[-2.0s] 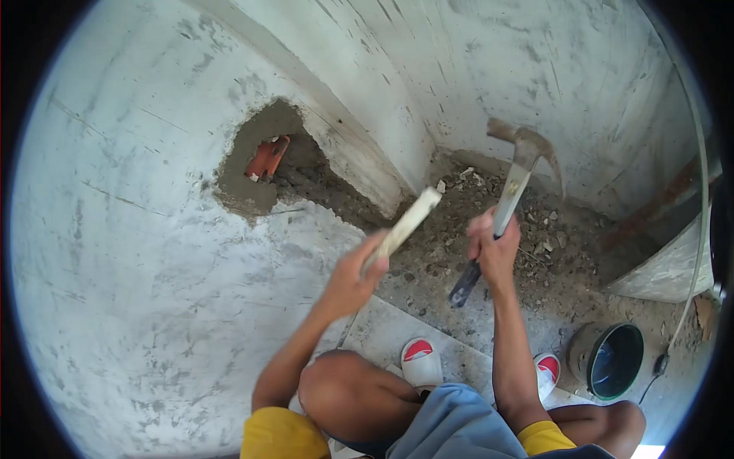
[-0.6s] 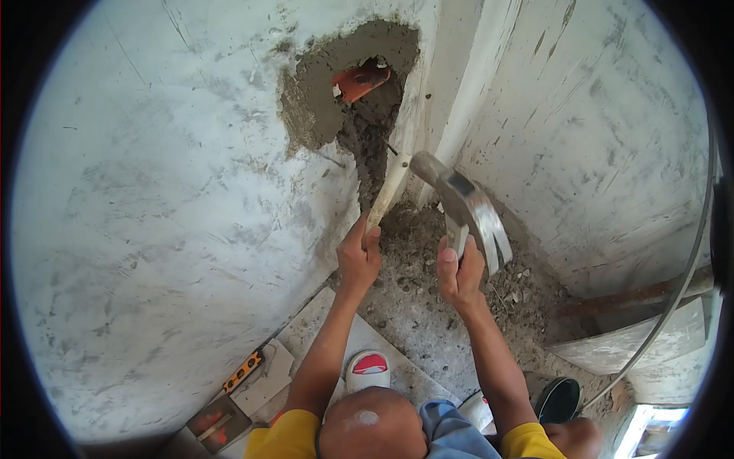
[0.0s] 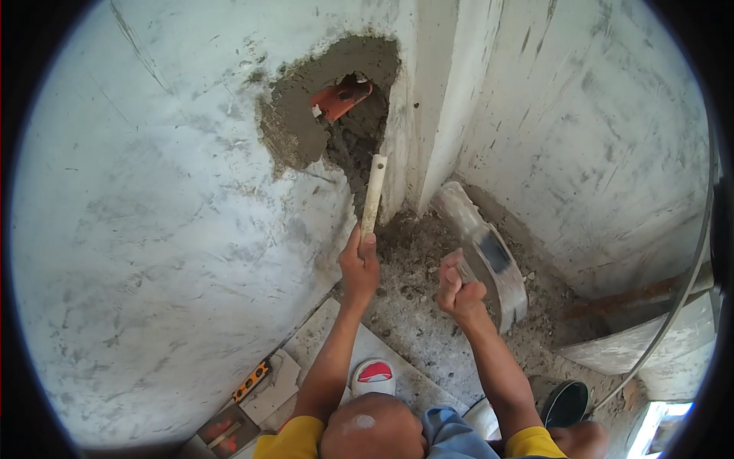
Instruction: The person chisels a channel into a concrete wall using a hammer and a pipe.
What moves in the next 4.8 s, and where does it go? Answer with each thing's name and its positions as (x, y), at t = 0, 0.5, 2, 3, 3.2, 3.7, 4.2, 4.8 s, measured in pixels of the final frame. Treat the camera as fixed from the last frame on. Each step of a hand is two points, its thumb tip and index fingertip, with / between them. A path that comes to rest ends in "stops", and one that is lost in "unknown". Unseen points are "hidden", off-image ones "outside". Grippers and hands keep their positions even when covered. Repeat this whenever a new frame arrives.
claw hammer with gray and black handle: (473, 255) (464, 209) (468, 239) (442, 237) (440, 245) (459, 241) (418, 238) (430, 239)
white pipe with a nail through its tip: (373, 199) (385, 229) (375, 244) (387, 272) (386, 247) (361, 226) (348, 232) (341, 232)
left hand: (371, 234)/(362, 220) (381, 267)/(372, 251) (373, 278)/(366, 261) (376, 309)/(371, 281) (372, 286)/(374, 254) (350, 252)/(344, 232) (337, 256)/(332, 239) (333, 259)/(327, 241)
right hand: (446, 265)/(447, 273) (443, 235)/(449, 239) (453, 253)/(455, 258) (439, 245)/(427, 256) (446, 251)/(423, 265) (462, 248)/(447, 245) (419, 250)/(421, 251) (430, 251)/(430, 255)

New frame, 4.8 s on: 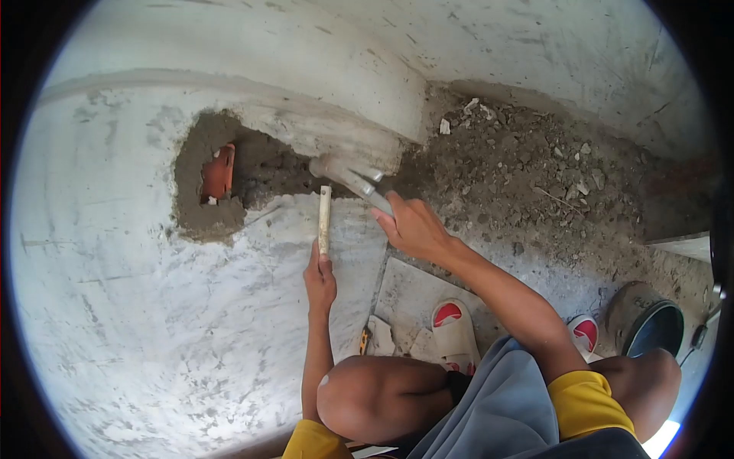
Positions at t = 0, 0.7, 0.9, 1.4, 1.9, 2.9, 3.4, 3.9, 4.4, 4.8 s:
claw hammer with gray and black handle: (376, 200) (394, 168) (399, 180) (403, 182) (370, 202) (374, 235) (362, 236) (382, 247) (365, 236) (369, 241)
white pipe with a nail through its tip: (325, 225) (324, 217) (331, 217) (341, 229) (293, 233) (289, 248) (285, 249) (288, 246) (285, 245) (283, 241)
left hand: (325, 251)/(320, 236) (322, 244)/(317, 229) (331, 246)/(322, 229) (336, 272)/(324, 248) (299, 280)/(279, 253) (294, 290)/(274, 266) stops
right hand: (376, 214)/(392, 211) (400, 183)/(407, 184) (399, 194)/(407, 194) (400, 201)/(406, 202) (371, 223)/(378, 223) (359, 257)/(364, 245) (355, 259)/(362, 247) (363, 268)/(364, 260) (354, 262)/(353, 241) (354, 272)/(360, 270)

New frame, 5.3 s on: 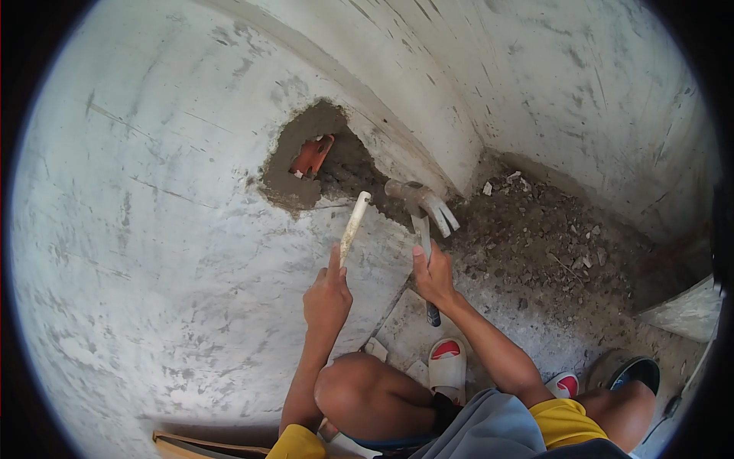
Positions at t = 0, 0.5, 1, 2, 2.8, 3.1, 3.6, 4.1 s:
claw hammer with gray and black handle: (422, 233) (424, 233) (425, 232) (427, 234) (452, 236) (427, 237) (407, 231) (415, 224)
right hand: (413, 249)/(418, 246) (415, 249)/(416, 246) (414, 250)/(415, 245) (417, 253)/(414, 249) (435, 250)/(421, 257) (419, 253)/(414, 267) (414, 240)/(412, 252) (411, 241)/(419, 252)

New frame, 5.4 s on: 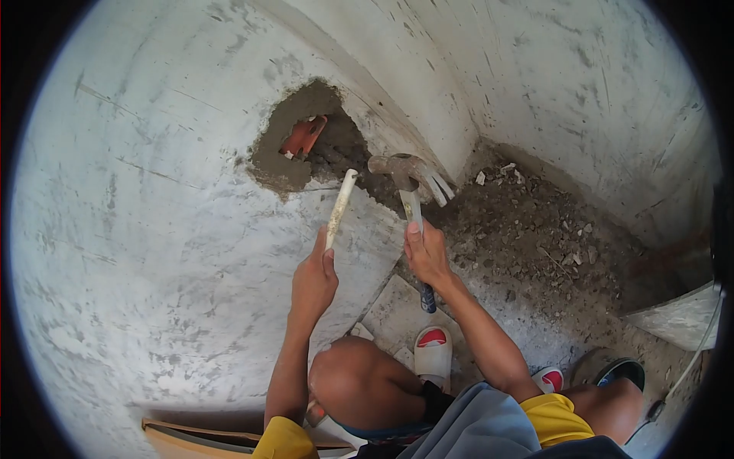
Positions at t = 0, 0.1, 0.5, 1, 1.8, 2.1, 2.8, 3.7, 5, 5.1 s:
claw hammer with gray and black handle: (412, 210) (412, 208) (409, 203) (447, 223) (427, 217) (432, 213) (443, 252) (414, 244) (423, 240) (434, 245)
white pipe with a nail through its tip: (338, 211) (336, 209) (335, 211) (335, 211) (384, 264) (381, 252) (364, 227) stops
left hand: (331, 254)/(324, 226) (329, 251)/(321, 224) (327, 247)/(323, 219) (326, 254)/(323, 234) (368, 295)/(367, 274) (362, 290)/(361, 269) (348, 266)/(344, 242) (344, 266)/(344, 240) stops
right hand: (412, 223)/(409, 239) (413, 222)/(412, 237) (406, 218)/(411, 230) (413, 233)/(408, 243) (404, 239)/(407, 224) (422, 223)/(422, 232) (431, 264)/(414, 266) (406, 254)/(405, 262) (415, 246)/(415, 247) (425, 252)/(420, 253)

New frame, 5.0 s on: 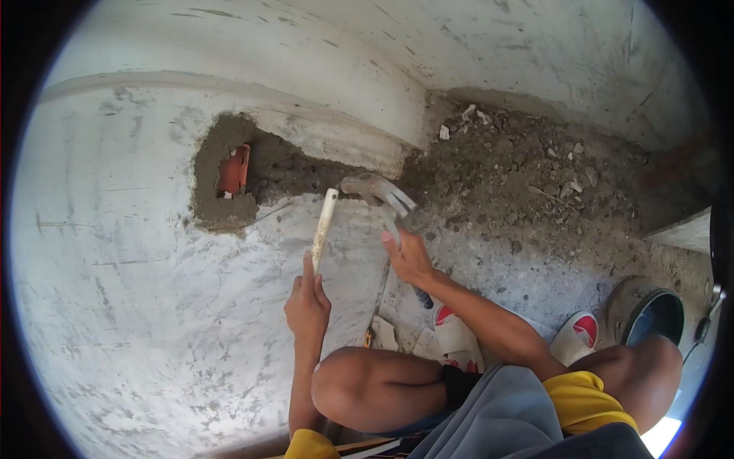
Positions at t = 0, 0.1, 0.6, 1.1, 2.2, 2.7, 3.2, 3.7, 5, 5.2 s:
claw hammer with gray and black handle: (391, 225) (402, 228) (398, 244) (379, 237) (395, 231) (391, 209) (400, 195) (407, 192) (403, 208) (419, 206)
white pipe with a nail through its tip: (321, 232) (322, 232) (319, 238) (318, 240) (318, 227) (316, 228) (337, 236) (355, 256) (321, 225) (318, 224)
left hand: (318, 276)/(308, 251) (316, 278)/(306, 253) (316, 282)/(304, 261) (315, 279)/(304, 259) (313, 273)/(303, 250) (316, 276)/(304, 249) (327, 280)/(314, 254) (342, 296)/(333, 271) (322, 275)/(307, 250) (319, 273)/(306, 247)
right hand: (382, 235)/(388, 234) (392, 240)/(391, 239) (383, 255)/(385, 262) (369, 251)/(378, 241) (377, 242)/(378, 226) (389, 222)/(389, 237) (389, 207)/(386, 229) (378, 205)/(398, 219) (405, 224)/(390, 230) (416, 221)/(393, 230)

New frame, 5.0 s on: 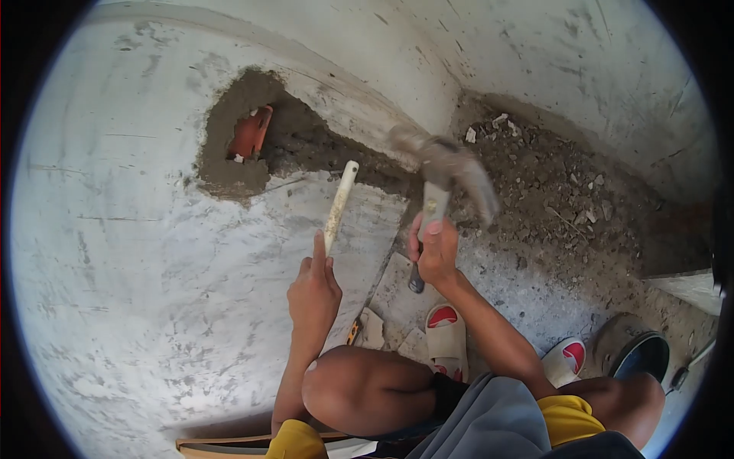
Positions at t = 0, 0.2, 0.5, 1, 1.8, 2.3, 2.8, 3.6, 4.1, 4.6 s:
claw hammer with gray and black handle: (434, 207) (454, 208) (426, 188) (438, 187) (470, 222) (427, 198) (399, 205) (399, 228) (416, 240) (396, 246)
white pipe with a nail through its tip: (337, 208) (335, 207) (330, 203) (329, 205) (411, 245) (370, 265) (319, 226) stops
left hand: (329, 262)/(318, 232) (327, 259)/(317, 229) (320, 258)/(311, 226) (322, 258)/(313, 229) (396, 282)/(392, 268) (353, 299)/(354, 279) (301, 277)/(296, 253) unknown
right hand: (435, 224)/(413, 226) (450, 223)/(419, 227) (425, 201)/(417, 222) (435, 202)/(421, 224) (455, 237)/(472, 243) (390, 218)/(411, 218) (391, 221)/(390, 232) (394, 246)/(389, 255) (395, 252)/(390, 252) (377, 260)/(376, 249)

